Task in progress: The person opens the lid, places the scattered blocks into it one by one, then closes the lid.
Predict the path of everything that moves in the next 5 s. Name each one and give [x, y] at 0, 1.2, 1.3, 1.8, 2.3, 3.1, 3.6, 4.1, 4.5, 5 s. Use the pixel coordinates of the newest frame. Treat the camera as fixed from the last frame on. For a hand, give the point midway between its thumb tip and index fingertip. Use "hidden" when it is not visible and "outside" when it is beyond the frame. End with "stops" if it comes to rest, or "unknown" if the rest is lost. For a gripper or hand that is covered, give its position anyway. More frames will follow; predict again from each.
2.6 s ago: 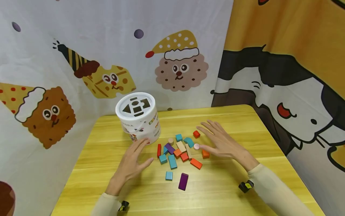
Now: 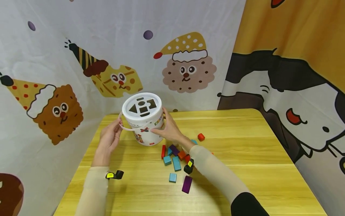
white printed toy bucket: [146, 124] [144, 125] [144, 125] [145, 124] [154, 119] [197, 108] [225, 116] [241, 129] [238, 136] [238, 135]
white shape-sorter lid: [142, 106] [142, 106] [142, 106] [143, 106] [154, 101] [199, 91] [230, 100] [246, 114] [243, 118] [244, 119]
left hand: [121, 119] [135, 94] [134, 93] [140, 90] [154, 83] [205, 75] [239, 85] [257, 100] [256, 101] [253, 104]
right hand: [157, 117] [155, 119] [154, 119] [155, 119] [165, 115] [208, 110] [236, 120] [252, 136] [250, 141] [250, 142]

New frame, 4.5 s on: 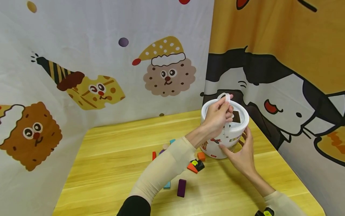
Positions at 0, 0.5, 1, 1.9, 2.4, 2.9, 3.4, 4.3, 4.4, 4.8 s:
left hand: [234, 98] [232, 101] [221, 100] [201, 118] [203, 126] [205, 127] [208, 118] [226, 134] stops

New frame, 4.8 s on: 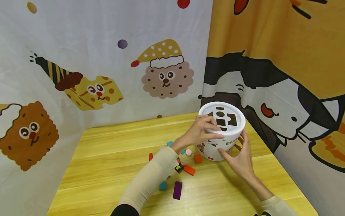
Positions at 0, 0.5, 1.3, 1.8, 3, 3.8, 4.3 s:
white shape-sorter lid: [222, 118] [222, 113] [182, 111] [146, 118] [103, 142] [106, 143] [106, 144]
left hand: [222, 136] [221, 128] [184, 127] [151, 134] [111, 149] [116, 148] [138, 144]
right hand: [232, 140] [232, 140] [230, 131] [216, 134] [222, 140] stops

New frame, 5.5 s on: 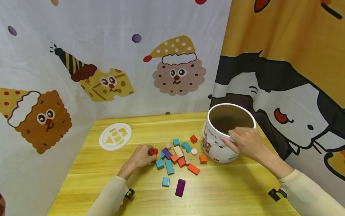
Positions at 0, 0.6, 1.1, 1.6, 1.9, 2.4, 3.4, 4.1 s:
long red block: [155, 152] [155, 146] [171, 125] [196, 112] [212, 108] [227, 112] hidden hidden
left hand: [156, 156] [157, 147] [173, 125] [198, 112] [214, 108] [229, 112] [226, 108] [196, 113]

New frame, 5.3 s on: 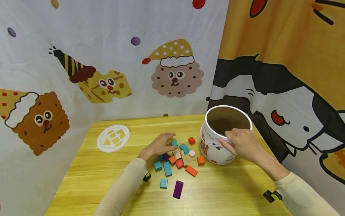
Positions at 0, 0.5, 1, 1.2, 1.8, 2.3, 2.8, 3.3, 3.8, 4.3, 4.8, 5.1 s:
teal cube block: [174, 143] [174, 144] [174, 144] [174, 142] [172, 135] [174, 125] [178, 114] [190, 109] [208, 107] [221, 110] [222, 120] [222, 125]
left hand: [177, 141] [177, 144] [177, 145] [176, 144] [175, 137] [177, 128] [181, 117] [192, 111] [210, 109] [223, 111] [229, 110] [228, 110]

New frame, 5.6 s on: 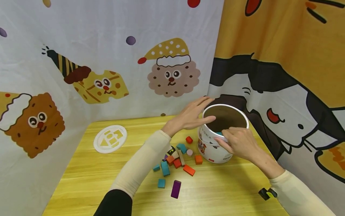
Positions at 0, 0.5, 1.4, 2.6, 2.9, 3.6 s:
red cube block: [189, 140] [189, 140] [189, 140] [188, 138] [186, 134] [184, 120]
left hand: [215, 109] [194, 110] [195, 136] [191, 140] [191, 136] [188, 122]

